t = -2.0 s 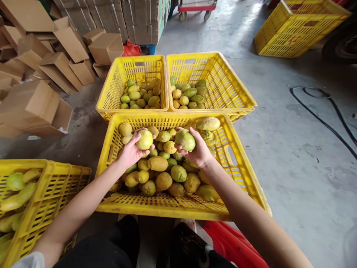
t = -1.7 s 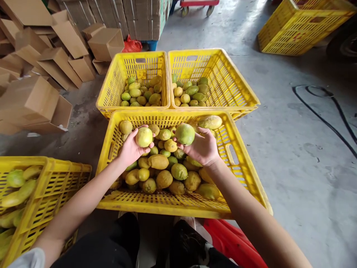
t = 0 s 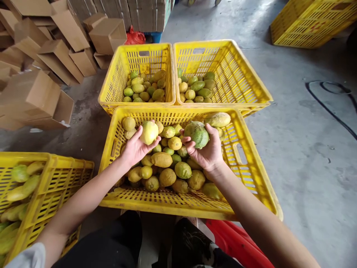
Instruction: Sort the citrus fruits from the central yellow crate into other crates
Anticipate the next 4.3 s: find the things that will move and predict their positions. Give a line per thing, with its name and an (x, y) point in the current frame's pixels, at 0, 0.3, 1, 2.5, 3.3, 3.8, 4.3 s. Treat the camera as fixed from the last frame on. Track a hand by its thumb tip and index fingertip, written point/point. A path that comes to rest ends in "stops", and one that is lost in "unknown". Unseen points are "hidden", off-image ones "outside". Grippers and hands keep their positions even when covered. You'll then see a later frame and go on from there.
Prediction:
small yellow-green lemon: (148, 132) (151, 135) (150, 136) (151, 136) (140, 131) (144, 125) (140, 133)
rough green citrus fruit: (196, 135) (191, 132) (193, 133) (189, 134) (188, 133) (189, 132) (191, 134)
left hand: (144, 125)/(152, 119) (146, 128)/(156, 126) (148, 130)/(153, 118) (145, 127)/(157, 128) (135, 120)/(146, 123) (135, 118)/(146, 118) (134, 123)/(142, 125)

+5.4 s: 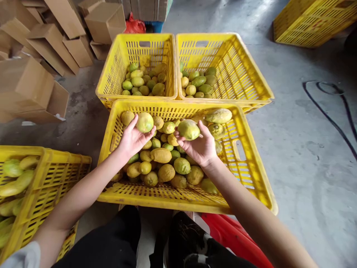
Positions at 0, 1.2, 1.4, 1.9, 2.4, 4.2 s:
small yellow-green lemon: (144, 123) (146, 124) (145, 123) (134, 128) (133, 129) hidden
rough green citrus fruit: (189, 130) (189, 128) (193, 123) (175, 141) (161, 87) hidden
left hand: (138, 116)/(148, 116) (140, 120)/(150, 115) (138, 116)/(148, 115) (128, 124)/(137, 122) (128, 124)/(136, 121) unknown
right hand: (195, 122)/(187, 121) (198, 125)/(191, 118) (203, 120)/(195, 117) (172, 137)/(171, 135) (161, 95)/(158, 81) unknown

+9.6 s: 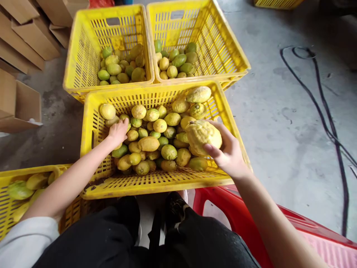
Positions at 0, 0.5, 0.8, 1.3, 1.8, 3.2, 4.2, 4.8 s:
large bumpy yellow citron: (204, 137) (201, 136) (184, 139) (178, 132) (185, 138) (187, 135) (184, 132) (184, 134)
ridged yellow lemon: (126, 127) (124, 128) (120, 117) (122, 131) (118, 130) (121, 129) stops
left hand: (125, 136)/(126, 124) (128, 135)/(127, 124) (128, 125)/(121, 111) (122, 120)/(131, 123) (123, 120)/(131, 122) (120, 120)/(129, 121) (120, 119)/(129, 119) (115, 121)/(127, 117)
right hand: (198, 143)/(198, 124) (202, 139)/(197, 125) (182, 142)/(187, 130) (181, 117)/(169, 123) (183, 125)/(174, 128) (185, 123)/(179, 123) (189, 126)/(174, 123) (189, 123)/(179, 122)

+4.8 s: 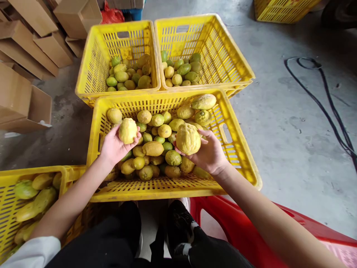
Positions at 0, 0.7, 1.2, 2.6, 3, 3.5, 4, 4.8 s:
large bumpy yellow citron: (189, 139) (189, 140) (194, 142) (191, 137) (179, 139) (181, 139) (182, 140) (188, 143)
ridged yellow lemon: (128, 131) (130, 132) (128, 132) (130, 130) (133, 132) (133, 134) stops
left hand: (122, 124)/(133, 121) (124, 126)/(138, 120) (123, 119)/(132, 122) (122, 124)/(133, 119) (123, 127)/(136, 120) (131, 126)/(137, 127) (129, 128)/(140, 126) (129, 128)/(140, 126)
right hand: (195, 129)/(185, 127) (195, 129)/(180, 128) (198, 126)/(183, 130) (197, 127)/(186, 128) (190, 136)/(174, 129) (187, 134)/(179, 128) (189, 132)/(177, 131) (191, 131)/(179, 130)

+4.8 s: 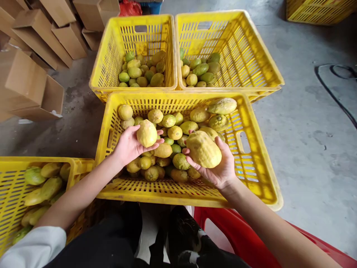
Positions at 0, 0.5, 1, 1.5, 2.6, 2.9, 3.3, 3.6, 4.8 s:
large bumpy yellow citron: (204, 149) (196, 147) (194, 146) (195, 148) (196, 146) (196, 147) (193, 146) (193, 150) (189, 150)
ridged yellow lemon: (147, 134) (144, 134) (142, 133) (142, 136) (147, 136) (143, 139) (149, 140) (143, 141) (146, 141)
left hand: (141, 126)/(152, 125) (138, 124)/(150, 125) (137, 123)/(147, 124) (142, 124)/(147, 126) (141, 127)/(152, 127) (147, 126)/(150, 131) (144, 130)/(157, 131) (148, 127)/(149, 132) (143, 132)/(149, 134)
right hand: (209, 136)/(194, 134) (206, 140)/(190, 134) (203, 137)/(187, 136) (206, 142)/(191, 137) (205, 139)/(189, 132) (201, 134)/(188, 136) (201, 138)/(188, 134) (199, 135)/(185, 138) (197, 143)/(185, 138)

